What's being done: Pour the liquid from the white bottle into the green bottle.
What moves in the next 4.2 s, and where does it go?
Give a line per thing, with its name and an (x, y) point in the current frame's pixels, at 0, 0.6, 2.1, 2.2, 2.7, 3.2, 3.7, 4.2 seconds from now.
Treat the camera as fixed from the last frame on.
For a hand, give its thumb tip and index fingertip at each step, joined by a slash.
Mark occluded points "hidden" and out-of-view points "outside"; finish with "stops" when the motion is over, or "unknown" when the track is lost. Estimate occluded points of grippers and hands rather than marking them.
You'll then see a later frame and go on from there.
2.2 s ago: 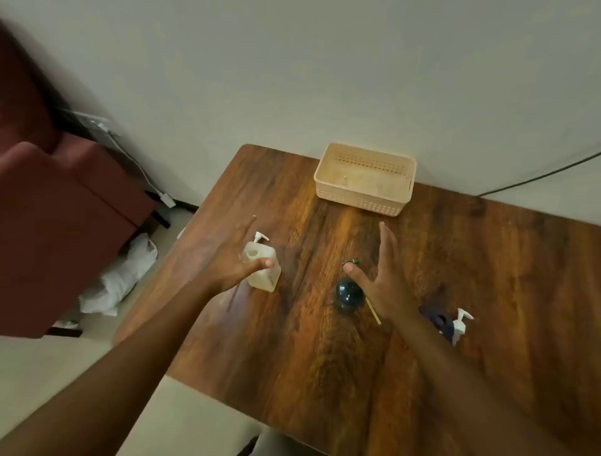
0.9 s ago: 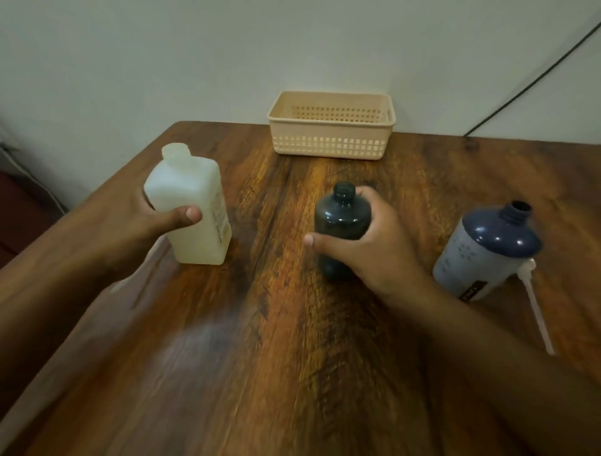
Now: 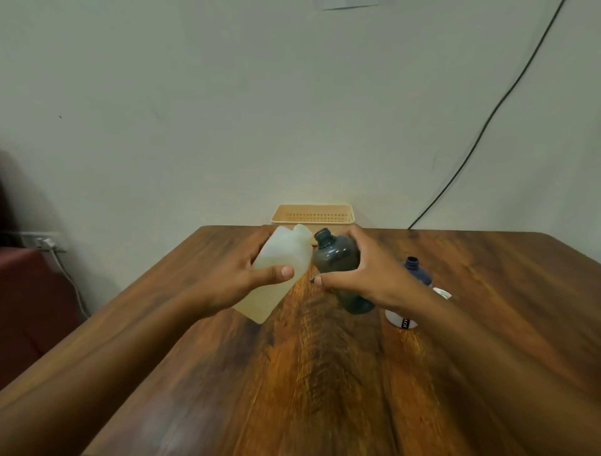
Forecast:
white translucent bottle: (274, 273) (276, 274) (269, 253) (269, 252) (269, 248) (269, 243) stops
dark green bottle: (343, 271) (346, 275) (346, 284) (346, 283) (345, 282) (345, 280) stops
left hand: (290, 263)/(290, 227) (295, 269)/(293, 231) (289, 258)/(303, 224) (288, 257)/(305, 224) (290, 254)/(306, 220) (292, 250)/(307, 216) (292, 246)/(310, 214) (292, 244)/(310, 211)
right hand: (315, 280)/(330, 236) (320, 284)/(327, 245) (318, 286)/(328, 254) (318, 285)/(330, 256) (317, 283)/(328, 257) (316, 279)/(328, 252) stops

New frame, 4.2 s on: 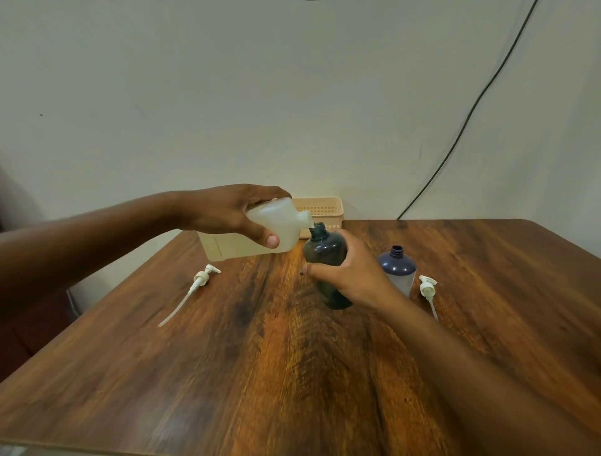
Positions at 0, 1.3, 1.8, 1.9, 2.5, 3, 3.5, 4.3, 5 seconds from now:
white translucent bottle: (253, 231) (244, 214) (244, 211) stops
dark green bottle: (329, 266) (324, 254) stops
left hand: (276, 236)/(294, 203) (272, 221)/(291, 187) (272, 219)/(293, 184) stops
right hand: (302, 267)/(315, 240) (296, 253)/(312, 228) (296, 251)/(315, 227) (297, 252)/(315, 227) (300, 250)/(317, 226) (300, 251)/(318, 226) (300, 253)/(316, 226) (300, 254)/(317, 230) (298, 251)/(317, 221)

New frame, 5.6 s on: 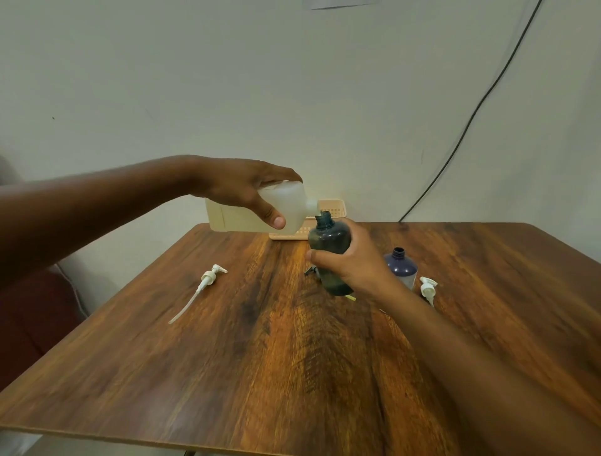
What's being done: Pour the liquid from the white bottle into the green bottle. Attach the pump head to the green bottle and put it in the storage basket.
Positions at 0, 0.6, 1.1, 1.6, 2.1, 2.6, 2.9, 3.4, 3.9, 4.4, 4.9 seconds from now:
white translucent bottle: (258, 208) (259, 209) (267, 222) (274, 241) (250, 263) stops
dark green bottle: (331, 254) (331, 255) (329, 245) (321, 241) (317, 251) (323, 253) (341, 257) (381, 278) (389, 293) (386, 296) (374, 297)
dark pump head with yellow tube: (314, 272) (314, 272) (314, 272) (314, 272) (314, 272) (314, 272) (314, 272) (314, 272) (328, 279) (327, 282) (311, 271)
left hand: (286, 218)/(306, 187) (285, 219)/(305, 188) (288, 223)/(296, 194) (284, 234)/(279, 208) (257, 260)/(253, 237) (256, 263)/(245, 240) (263, 230)/(243, 196) (338, 243)/(334, 203) (347, 267)/(336, 255) (329, 273)/(326, 274) (313, 264)/(312, 261)
right hand: (306, 250)/(325, 228) (306, 251)/(323, 226) (303, 239)/(323, 219) (297, 231)/(317, 214) (296, 243)/(313, 223) (303, 247)/(319, 229) (320, 249)/(337, 231) (356, 270)/(375, 245) (366, 286)/(381, 260) (364, 290)/(378, 265) (352, 290)/(366, 267)

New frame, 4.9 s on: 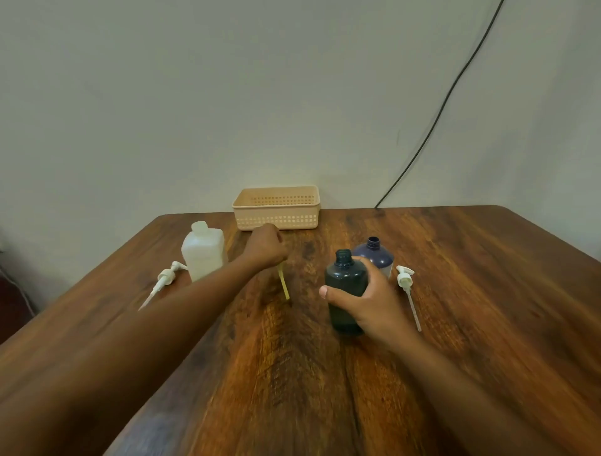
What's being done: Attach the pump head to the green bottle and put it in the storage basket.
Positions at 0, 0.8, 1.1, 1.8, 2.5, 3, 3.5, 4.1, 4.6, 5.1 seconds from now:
dark green bottle: (347, 293) (269, 279) (265, 274) (273, 276) (287, 259) (293, 259) (295, 257) (296, 258) (296, 251) (301, 246)
dark pump head with yellow tube: (280, 265) (230, 173) (236, 139) (254, 149) (277, 200) (285, 209) (289, 202) (292, 203) (290, 194) (296, 188)
left hand: (283, 257)/(281, 254) (243, 162)/(239, 129) (251, 122)/(244, 79) (270, 131)/(263, 85) (286, 195)/(292, 165) (291, 208)/(305, 180) (297, 207)/(293, 196) (299, 209)/(295, 202) (310, 202)/(291, 199) (308, 197)/(292, 188)
right hand: (322, 288)/(338, 260) (240, 272)/(265, 242) (234, 269)/(262, 237) (244, 267)/(269, 237) (257, 246)/(281, 226) (264, 248)/(288, 223) (268, 247)/(290, 224) (269, 249)/(291, 227) (268, 241)/(293, 214) (272, 233)/(299, 207)

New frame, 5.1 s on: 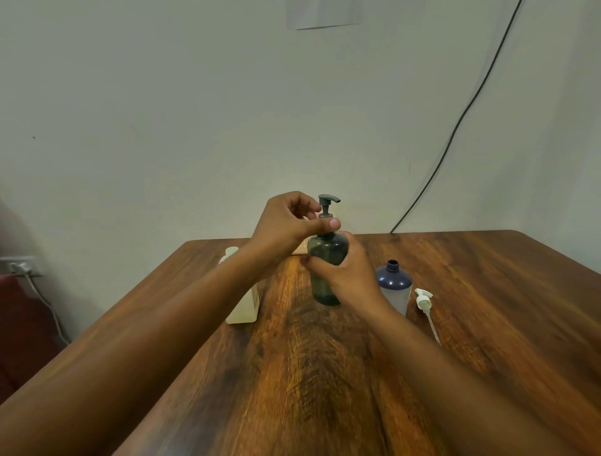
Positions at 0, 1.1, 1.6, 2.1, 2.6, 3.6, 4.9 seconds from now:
dark green bottle: (328, 266) (326, 261) (328, 267) (322, 274) (311, 249) (282, 204) (268, 219)
dark pump head with yellow tube: (326, 214) (325, 207) (328, 212) (320, 215) (306, 198) (284, 179) (269, 201)
left hand: (335, 222)/(320, 215) (330, 212)/(323, 209) (329, 220)/(334, 215) (323, 225)/(332, 231) (300, 193)/(302, 184) (256, 210)/(247, 189) (248, 216)/(240, 198)
right hand: (302, 254)/(326, 231) (302, 247)/(325, 224) (304, 252)/(325, 229) (292, 267)/(310, 233) (290, 235)/(304, 215) (267, 201)/(285, 191) (261, 220)/(278, 205)

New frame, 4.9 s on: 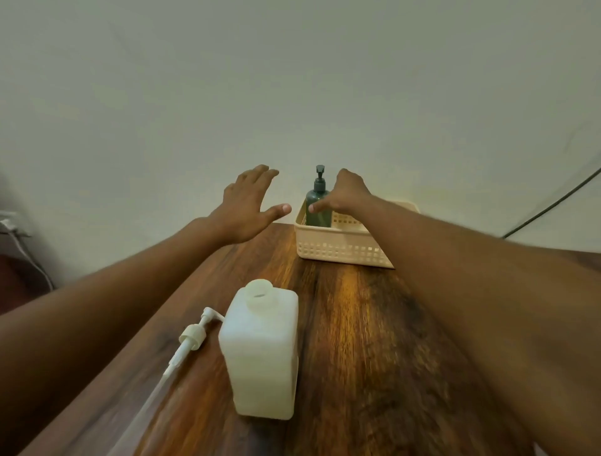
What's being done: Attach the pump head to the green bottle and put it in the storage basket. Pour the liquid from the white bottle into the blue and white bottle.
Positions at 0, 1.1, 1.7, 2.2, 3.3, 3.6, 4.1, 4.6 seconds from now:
white translucent bottle: (261, 350) (265, 346) (383, 325) (421, 328) (375, 323) (376, 318) (373, 315) (371, 301)
dark green bottle: (318, 209) (368, 237) (368, 237) (368, 237) (368, 237) (368, 237) hidden hidden
dark pump head with yellow tube: (320, 179) (333, 181) stops
left hand: (287, 203)/(276, 170) (280, 392)/(279, 307) (431, 357)/(410, 282) (481, 342)/(447, 279) (485, 348)/(464, 259) (484, 357)/(455, 254) (490, 371)/(461, 259) (490, 367)/(458, 239)
right hand: (305, 208)/(332, 187) (406, 298)/(439, 203) outside outside (529, 443)/(530, 318) (519, 441)/(527, 332) (519, 454)/(525, 334) outside/(517, 337)

